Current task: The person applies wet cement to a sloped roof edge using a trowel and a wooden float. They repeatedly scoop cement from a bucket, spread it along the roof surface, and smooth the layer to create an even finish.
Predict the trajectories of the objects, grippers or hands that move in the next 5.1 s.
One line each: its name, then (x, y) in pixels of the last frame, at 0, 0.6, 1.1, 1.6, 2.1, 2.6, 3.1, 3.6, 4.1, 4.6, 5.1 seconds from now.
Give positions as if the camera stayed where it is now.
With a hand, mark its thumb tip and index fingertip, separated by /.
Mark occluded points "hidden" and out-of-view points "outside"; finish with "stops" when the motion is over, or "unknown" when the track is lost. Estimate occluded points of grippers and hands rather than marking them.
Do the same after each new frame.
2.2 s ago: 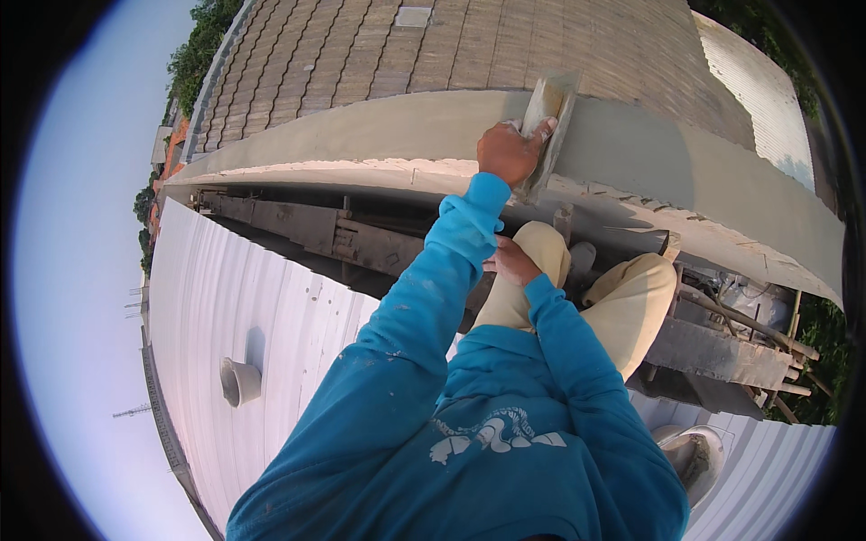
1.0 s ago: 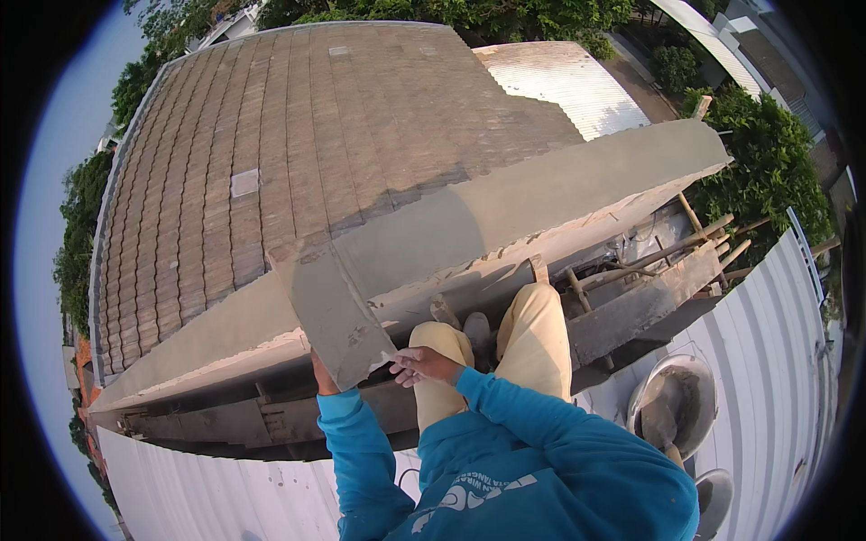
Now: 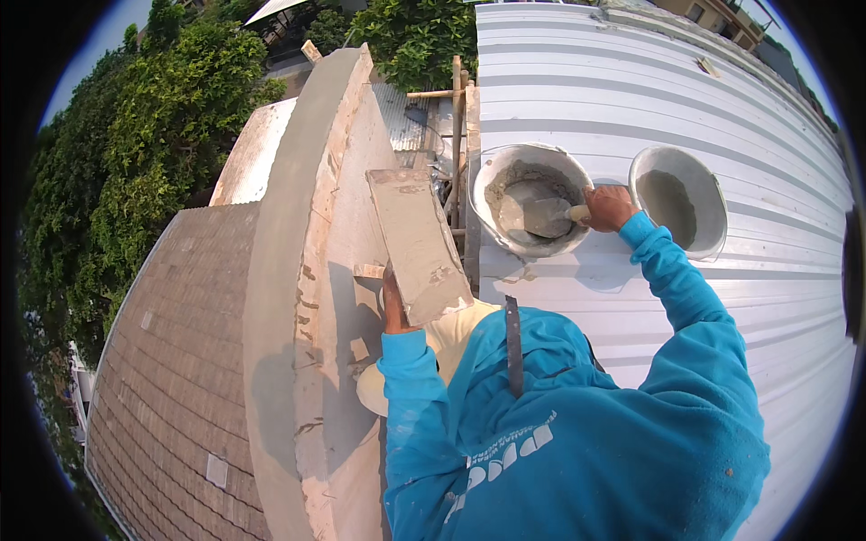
rectangular wooden float: (417, 243) (488, 205) (498, 201) (505, 201) (481, 242) (436, 264) (425, 271) (412, 139) (381, 51) (359, 49) (335, 82)
metal trowel with wooden handle: (548, 216) (574, 170) (562, 203) (556, 233) (559, 201) (553, 190) (547, 198) stops
left hand: (398, 266)/(408, 250) (477, 221)/(479, 207) (501, 217)/(492, 199) (505, 229)/(493, 205) (456, 258)/(464, 244) (430, 289)/(442, 269) (419, 277)/(436, 254) (352, 389)/(369, 369) (445, 480)/(440, 491) (485, 475)/(486, 484) (497, 472)/(491, 483)
right hand: (586, 222)/(594, 204) (630, 216)/(635, 194) (609, 255)/(610, 231) (614, 265)/(608, 241) (614, 218)/(609, 196) (604, 187)/(602, 167) (450, 238)/(427, 249) (423, 135)/(415, 136) (370, 43)/(384, 54) (347, 47)/(369, 35) (324, 81)/(343, 64)

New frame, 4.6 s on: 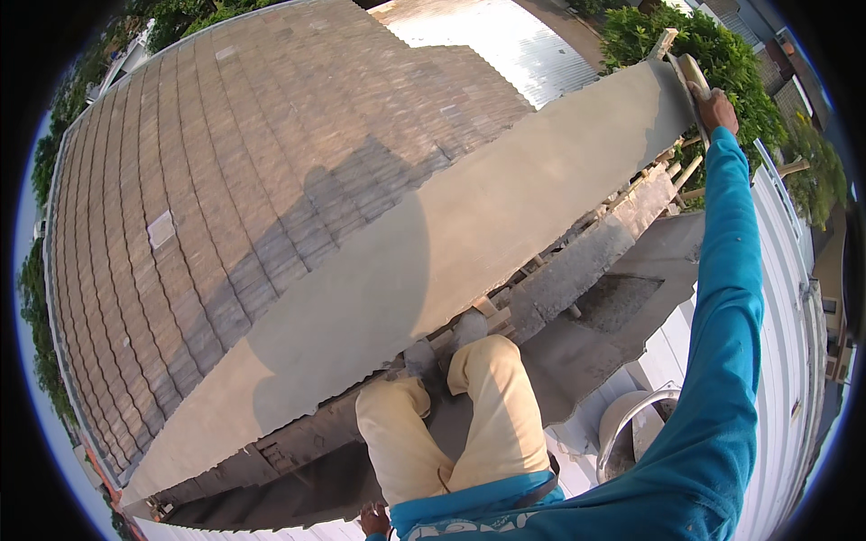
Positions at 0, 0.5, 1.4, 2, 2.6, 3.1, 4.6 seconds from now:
rectangular wooden float: (690, 95) (650, 97) (356, 297) (285, 340) (455, 203) (243, 415) (460, 193)
left hand: (378, 502)/(370, 502) (387, 504)/(373, 502) (396, 493)/(375, 491) (394, 490)/(377, 489) (396, 494)/(379, 492) (394, 491)/(379, 490) (386, 491)/(376, 491)
right hand: (688, 82)/(709, 97) (648, 85)/(674, 92) (350, 303)/(393, 282) (292, 355)/(290, 323) (435, 198)/(477, 162) (243, 413)/(230, 389) (454, 190)/(475, 150)

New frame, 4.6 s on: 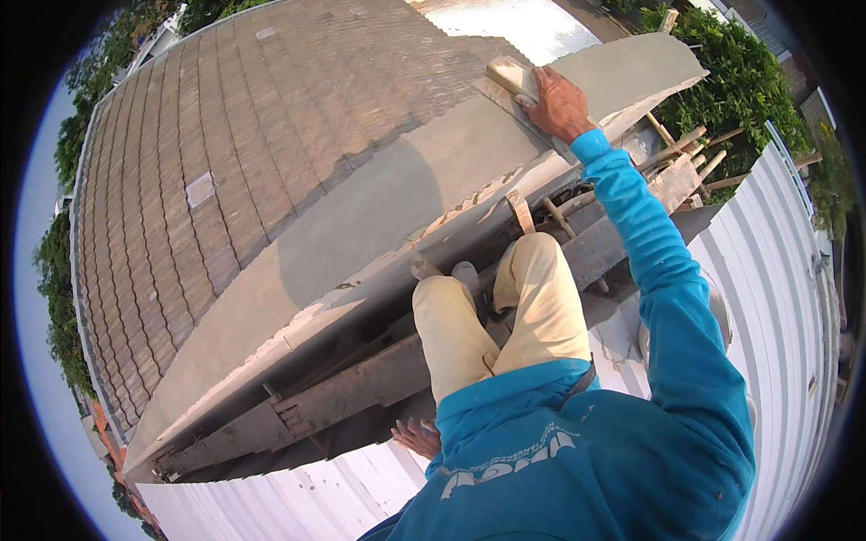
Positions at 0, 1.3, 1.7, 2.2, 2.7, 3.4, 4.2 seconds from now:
rectangular wooden float: (522, 100) (275, 304) (422, 161) (347, 232) (409, 163) (253, 317) (642, 102)
right hand: (519, 96)/(533, 72) (270, 309)/(266, 283) (415, 159)/(422, 123) (340, 226)/(344, 193) (417, 162)/(408, 130) (253, 323)/(240, 305) (654, 94)/(643, 98)

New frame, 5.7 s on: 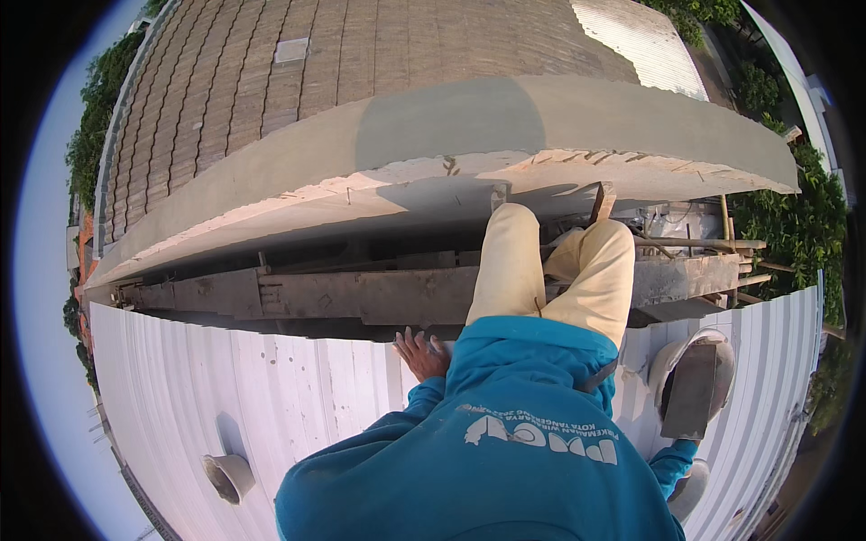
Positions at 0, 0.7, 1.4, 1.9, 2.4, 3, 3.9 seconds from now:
rectangular wooden float: (690, 390) (714, 207) (522, 124) (406, 133) (619, 109) (309, 196) (286, 234)
left hand: (434, 340)/(422, 334) (441, 341)/(427, 336) (441, 339)/(428, 334) (442, 336)/(429, 332) (447, 334)/(432, 329) (421, 327)/(406, 322) (287, 242)/(293, 248)
right hand: (705, 404)/(697, 395) (724, 205)/(711, 181) (544, 130)/(515, 93) (431, 131)/(396, 107) (629, 115)/(627, 83) (312, 193)/(299, 157) (479, 228)/(458, 229)

